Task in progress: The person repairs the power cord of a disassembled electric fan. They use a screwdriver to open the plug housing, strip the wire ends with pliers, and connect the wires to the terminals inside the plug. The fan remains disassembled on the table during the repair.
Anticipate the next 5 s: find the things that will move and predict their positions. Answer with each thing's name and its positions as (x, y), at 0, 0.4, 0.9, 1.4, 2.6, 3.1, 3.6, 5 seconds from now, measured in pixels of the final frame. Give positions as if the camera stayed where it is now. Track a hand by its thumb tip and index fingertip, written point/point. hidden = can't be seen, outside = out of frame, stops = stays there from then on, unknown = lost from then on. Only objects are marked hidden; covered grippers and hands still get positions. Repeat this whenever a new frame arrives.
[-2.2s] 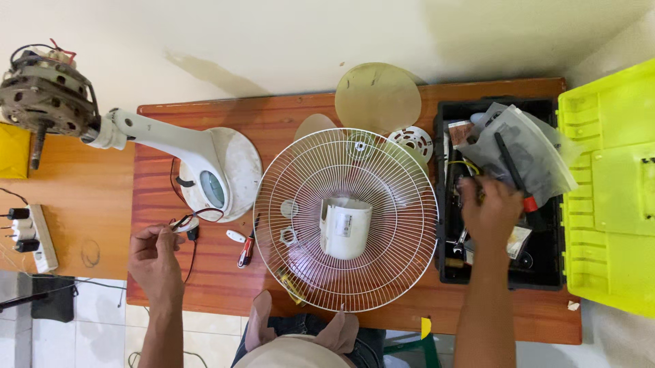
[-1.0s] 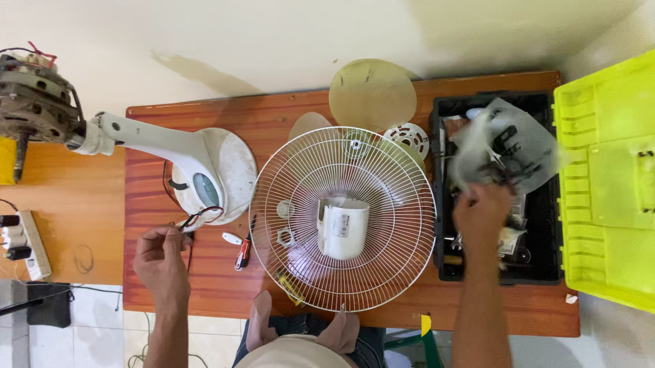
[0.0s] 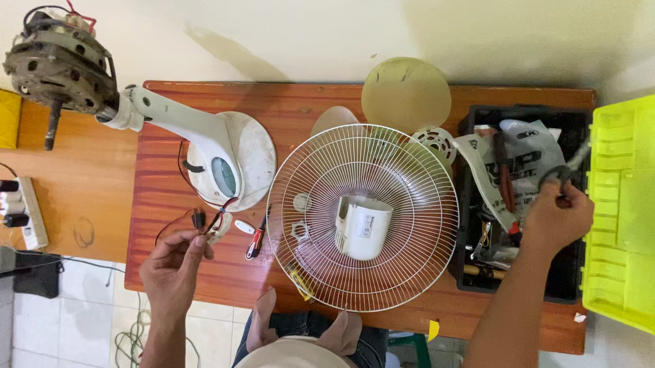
white plug housing with red-black cord: (219, 226) (205, 241) (155, 290) (113, 306) (75, 320) (96, 325) (86, 345) (93, 286)
black-handled scissors: (566, 171) (266, 275) (149, 324) (124, 329) (95, 352) (97, 354) (84, 364) (250, 246)
left hand: (199, 241)/(198, 233) (183, 265)/(178, 255) (133, 310)/(126, 298) (102, 321)/(83, 306) (74, 330)/(33, 337) (78, 338)/(61, 343) (65, 357)/(53, 354) (89, 288)/(62, 287)
right hand: (554, 184)/(563, 185) (261, 305)/(283, 278) (150, 360)/(179, 319) (122, 363)/(155, 322) outside/(125, 350) outside/(135, 348) outside/(118, 342) (252, 253)/(259, 249)

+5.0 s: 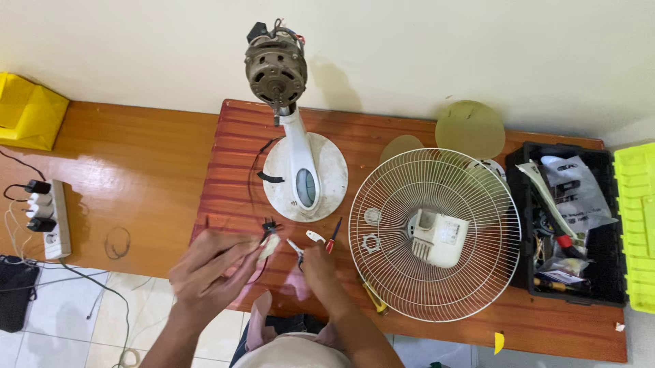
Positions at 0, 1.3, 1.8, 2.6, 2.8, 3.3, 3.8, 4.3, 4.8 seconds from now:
white plug housing with red-black cord: (269, 245) hidden hidden hidden hidden hidden (243, 282) (247, 283) (255, 269)
left hand: (257, 249)/(251, 240) (259, 260)/(257, 253) (250, 262)/(238, 258) (240, 281)/(228, 274) (240, 284)/(227, 275) (230, 284)/(222, 272) (232, 273)/(230, 262) (245, 272)/(241, 262) (243, 267)/(238, 253)
right hand: (302, 262)/(308, 259) (266, 269)/(265, 251) (252, 272)/(257, 262) (239, 298)/(244, 283) (241, 299)/(244, 287) (242, 305)/(247, 290) (263, 255)/(260, 235) (258, 281)/(254, 258) (272, 255)/(268, 268)

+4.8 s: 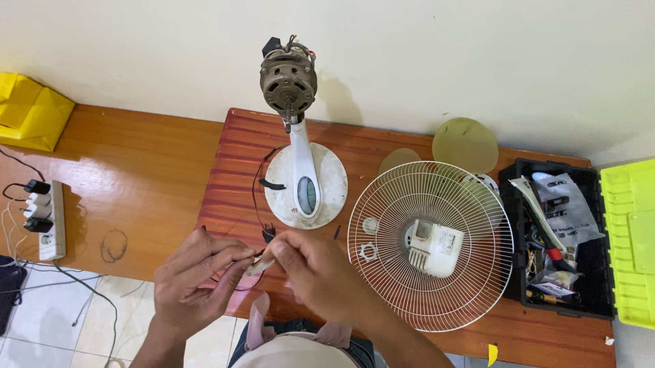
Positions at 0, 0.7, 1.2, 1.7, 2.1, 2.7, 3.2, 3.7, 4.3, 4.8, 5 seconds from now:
white plug housing with red-black cord: (260, 265) (257, 260) (267, 254) (298, 216) (299, 218) (301, 215) (327, 228) (334, 237) (318, 250) (304, 258) (297, 263)
left hand: (249, 262)/(246, 247) (253, 254)/(250, 241) (265, 245)/(267, 235) (302, 210)/(302, 201) (306, 210)/(311, 202) (315, 209)/(318, 200) (330, 215)/(332, 208) (330, 229)/(328, 220) (322, 240)/(320, 227) (303, 244)/(304, 239) (299, 252)/(300, 243)
right hand: (276, 251)/(272, 265) (264, 246)/(259, 263) (282, 260)/(278, 236) (316, 202)/(312, 212) (315, 217)/(313, 201) (329, 201)/(325, 207) (356, 227)/(345, 207) (350, 231)/(352, 218) (329, 233)/(334, 227) (321, 247)/(314, 231) (313, 258)/(306, 242)

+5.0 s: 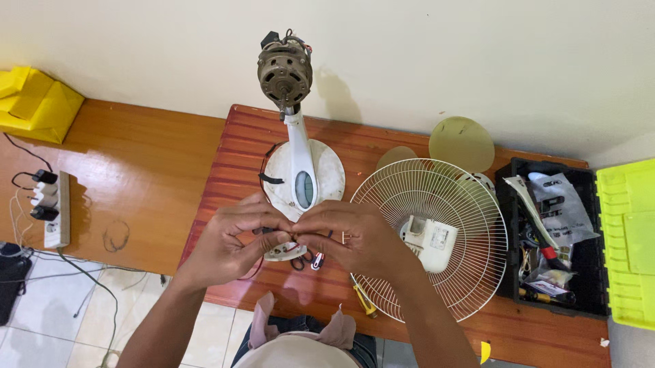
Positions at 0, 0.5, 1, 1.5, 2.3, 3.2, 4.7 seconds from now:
white plug housing with red-black cord: (286, 250) (279, 247) (273, 244) (272, 239) (266, 225) (253, 245) (171, 230)
red, white and blue screwdriver: (318, 260) (318, 260) (318, 260) (318, 260) (318, 260) hidden (286, 242)
left hand: (288, 240)/(290, 232) (280, 239)/(285, 230) (277, 236)/(280, 226) (255, 238)/(257, 223) (249, 262)/(238, 242) (249, 264)/(225, 255) (172, 244)/(148, 237)
right hand: (301, 246)/(295, 230) (295, 246)/(289, 230) (287, 243)/(284, 225) (271, 257)/(273, 224) (271, 251)/(282, 217) (262, 261)/(268, 243) (302, 260)/(309, 238)

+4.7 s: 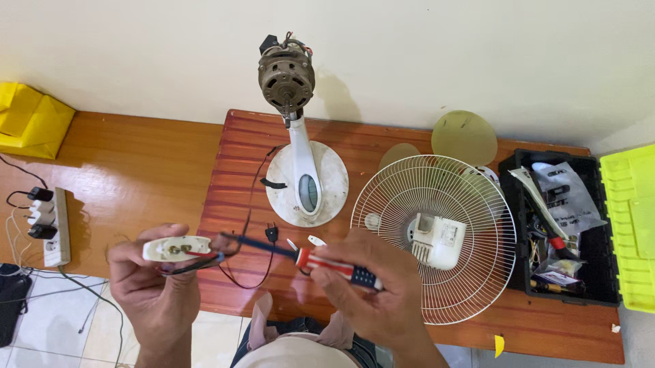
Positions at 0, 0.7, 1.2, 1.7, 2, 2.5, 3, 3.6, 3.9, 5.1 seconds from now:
white plug housing with red-black cord: (178, 248) (194, 250) (200, 251) (196, 254) (198, 247) (206, 241) (204, 242) (199, 243) (202, 241) (204, 236)
red, white and blue screwdriver: (305, 259) (295, 266) (295, 261) (288, 270) (289, 268) (290, 262) (290, 261) (290, 257) (291, 255) (293, 243)
left hand: (181, 263)/(155, 257) (200, 260)/(175, 250) (193, 255)/(182, 246) (192, 254)/(179, 244) (192, 257)/(182, 237) (204, 252)/(195, 230) (202, 250)/(191, 232) (198, 250)/(185, 236) (200, 249)/(187, 235) (206, 249)/(190, 228)
right hand: (319, 273)/(325, 250) (308, 279)/(311, 255) (311, 274)/(305, 248) (299, 296)/(296, 268) (303, 306)/(309, 243) (295, 310)/(302, 246) (305, 305)/(318, 243) (308, 268)/(320, 212) (303, 294)/(322, 220) (313, 271)/(319, 218)

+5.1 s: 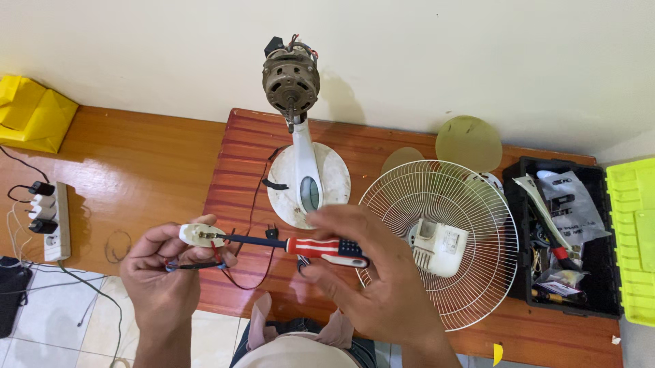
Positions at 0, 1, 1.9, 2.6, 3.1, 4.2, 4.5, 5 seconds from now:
white plug housing with red-black cord: (204, 235) (209, 238) (217, 221) (219, 232) (226, 235) stops
red, white and blue screwdriver: (292, 245) (304, 271) (254, 275) (260, 259) (255, 262) (255, 268) (267, 255) (272, 261)
left hand: (206, 248)/(190, 227) (213, 251)/(197, 232) (218, 244)/(202, 237) (224, 257)/(216, 245) (230, 260)/(223, 250) (232, 272)/(220, 248) (230, 265)/(222, 248) (232, 253)/(222, 249)
right hand: (312, 275)/(319, 221) (264, 259)/(270, 242) (233, 272)/(237, 242) (240, 254)/(238, 223) (241, 251)/(246, 229) (248, 272)/(242, 226) (249, 259)/(247, 224) (247, 251)/(240, 227)

